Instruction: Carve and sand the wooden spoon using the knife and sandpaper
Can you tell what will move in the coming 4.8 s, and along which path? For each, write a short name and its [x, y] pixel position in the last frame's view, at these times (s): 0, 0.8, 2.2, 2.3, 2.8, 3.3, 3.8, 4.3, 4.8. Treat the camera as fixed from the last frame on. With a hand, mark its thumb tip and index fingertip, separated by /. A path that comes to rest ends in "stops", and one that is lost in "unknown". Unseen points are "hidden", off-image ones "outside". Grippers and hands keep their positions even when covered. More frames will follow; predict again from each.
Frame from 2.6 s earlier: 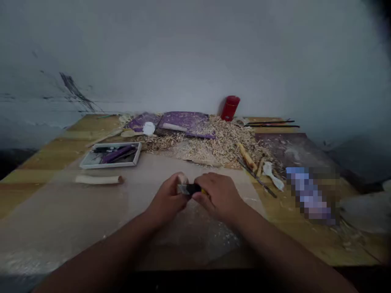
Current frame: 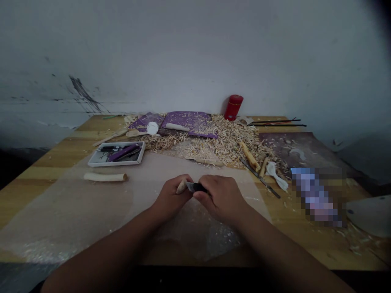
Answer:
yellow and black utility knife: [197, 187] [222, 158] [201, 184] [201, 183] [202, 179] [199, 189] [209, 176] [197, 193] [205, 179]
left hand: [196, 189]/[192, 193] [195, 204]/[184, 206] [196, 192]/[191, 192] [195, 193]/[191, 192] [197, 191]/[190, 192] [196, 196]/[187, 198] [198, 201]/[189, 199] [198, 201]/[190, 200] [194, 197]/[186, 199]
right hand: [193, 195]/[200, 191] [219, 164]/[220, 169] [196, 192]/[205, 185] [198, 189]/[207, 183] [198, 188]/[204, 185] [194, 198]/[201, 191] [205, 182]/[211, 182] [191, 205]/[198, 193] [202, 186]/[208, 184]

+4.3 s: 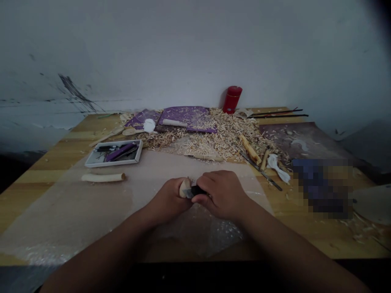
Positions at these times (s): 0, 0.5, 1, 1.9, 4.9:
pale partly carved wooden spoon: [184, 188] [184, 188] [186, 189] [186, 193] [174, 170]
yellow and black utility knife: [197, 190] [204, 176] [197, 193] [243, 143] [212, 179]
left hand: [198, 198]/[189, 198] [194, 194]/[185, 197] [187, 195]/[185, 197] [186, 201]/[183, 203] [183, 173]/[182, 177]
right hand: [190, 203]/[198, 190] [201, 183]/[208, 181] [194, 201]/[204, 191] [233, 151]/[239, 154] unknown

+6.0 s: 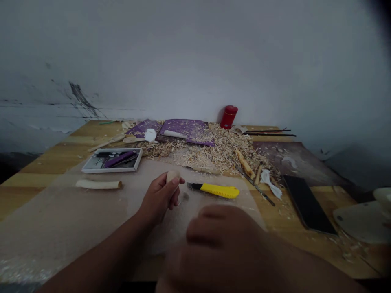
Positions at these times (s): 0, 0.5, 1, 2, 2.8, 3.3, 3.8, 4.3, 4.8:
pale partly carved wooden spoon: [172, 177] [177, 182] [182, 187] [184, 188] [180, 177] [180, 183] [185, 185] [184, 184] [184, 192]
yellow and black utility knife: [213, 190] [204, 187] [198, 189] [199, 192] [211, 174] [208, 179] [200, 188] [194, 191] [237, 157]
left hand: [179, 179]/[182, 183] [185, 184]/[187, 186] [191, 192]/[188, 195] [192, 193]/[187, 198] [186, 185]/[190, 173] [179, 176]/[188, 178] [181, 180]/[180, 202] [179, 181]/[175, 208] [178, 186]/[183, 203]
right hand: [187, 253]/[190, 260] [208, 190]/[207, 183] [198, 196]/[197, 187] [197, 198]/[203, 194] [211, 179]/[211, 178] [207, 185]/[207, 181] [197, 195]/[201, 191] [193, 198]/[201, 193] [223, 168]/[225, 171]

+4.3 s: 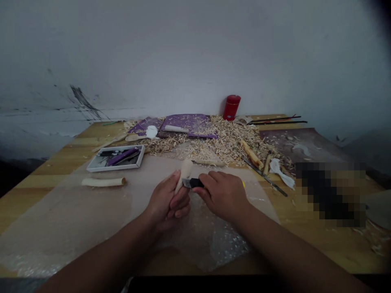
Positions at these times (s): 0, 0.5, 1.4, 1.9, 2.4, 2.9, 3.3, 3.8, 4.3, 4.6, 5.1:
pale partly carved wooden spoon: [184, 175] [184, 184] [174, 200] [173, 203] [173, 200] [171, 207] [168, 203] [169, 207] [166, 202] [168, 204] [172, 210]
yellow and black utility knife: [196, 183] [241, 146] [187, 196] [188, 197] [185, 201] [193, 185] [183, 204] [185, 201] [199, 183] [185, 202] [185, 202]
left hand: [180, 173]/[176, 200] [177, 177]/[183, 195] [175, 167]/[181, 183] [179, 169]/[182, 184] [174, 168]/[172, 183] [175, 173]/[170, 186] [168, 167]/[165, 181] [170, 171]/[166, 183] [165, 168]/[160, 180] [168, 169]/[164, 180] [172, 171]/[168, 182]
right hand: [195, 189]/[204, 185] [226, 157]/[229, 161] [185, 201]/[192, 195] [187, 202]/[193, 196] [183, 209]/[191, 201] [195, 189]/[200, 188] [182, 211]/[187, 207] [181, 210]/[189, 203] [199, 187]/[202, 185] [179, 210]/[184, 204] [178, 212]/[189, 204]

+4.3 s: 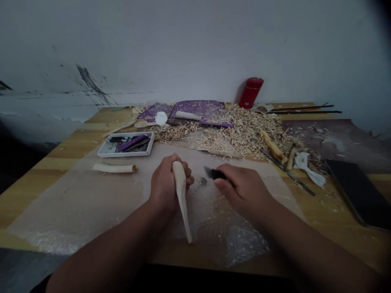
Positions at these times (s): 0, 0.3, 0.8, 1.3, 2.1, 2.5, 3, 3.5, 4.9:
pale partly carved wooden spoon: [181, 193] [184, 195] [188, 202] [182, 196] [188, 196] [186, 185] [191, 184] [188, 184] [184, 196]
yellow and black utility knife: [217, 174] [201, 194] [202, 193] [217, 172] [202, 189] [217, 168] [226, 159] [234, 152] [201, 191]
left hand: [179, 156]/[174, 168] [182, 157]/[179, 169] [186, 159]/[183, 171] [181, 156]/[176, 170] [185, 159]/[181, 171] [181, 149]/[183, 163] [188, 152]/[196, 171] [185, 152]/[195, 172] [182, 154]/[185, 170]
right hand: [218, 178]/[219, 177] [196, 203]/[200, 196] [195, 205]/[205, 196] [212, 179]/[218, 181] [204, 189]/[213, 185] [215, 172]/[220, 172] [226, 166]/[222, 151] [229, 163]/[226, 153] [200, 200]/[202, 186]

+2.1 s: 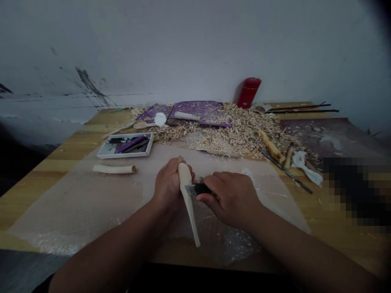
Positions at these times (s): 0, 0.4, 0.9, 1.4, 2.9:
pale partly carved wooden spoon: [187, 196] [186, 185] [190, 184] [187, 184] [184, 196]
yellow and black utility knife: [202, 189] [216, 168] [225, 159] [232, 152] [201, 191]
left hand: [184, 160]/[180, 172] [180, 150]/[183, 163] [187, 152]/[195, 171] [184, 153]/[194, 172] [181, 155]/[184, 170]
right hand: [203, 189]/[212, 186] [214, 172]/[220, 173] [225, 166]/[220, 151] [228, 163]/[225, 154] [199, 199]/[201, 186]

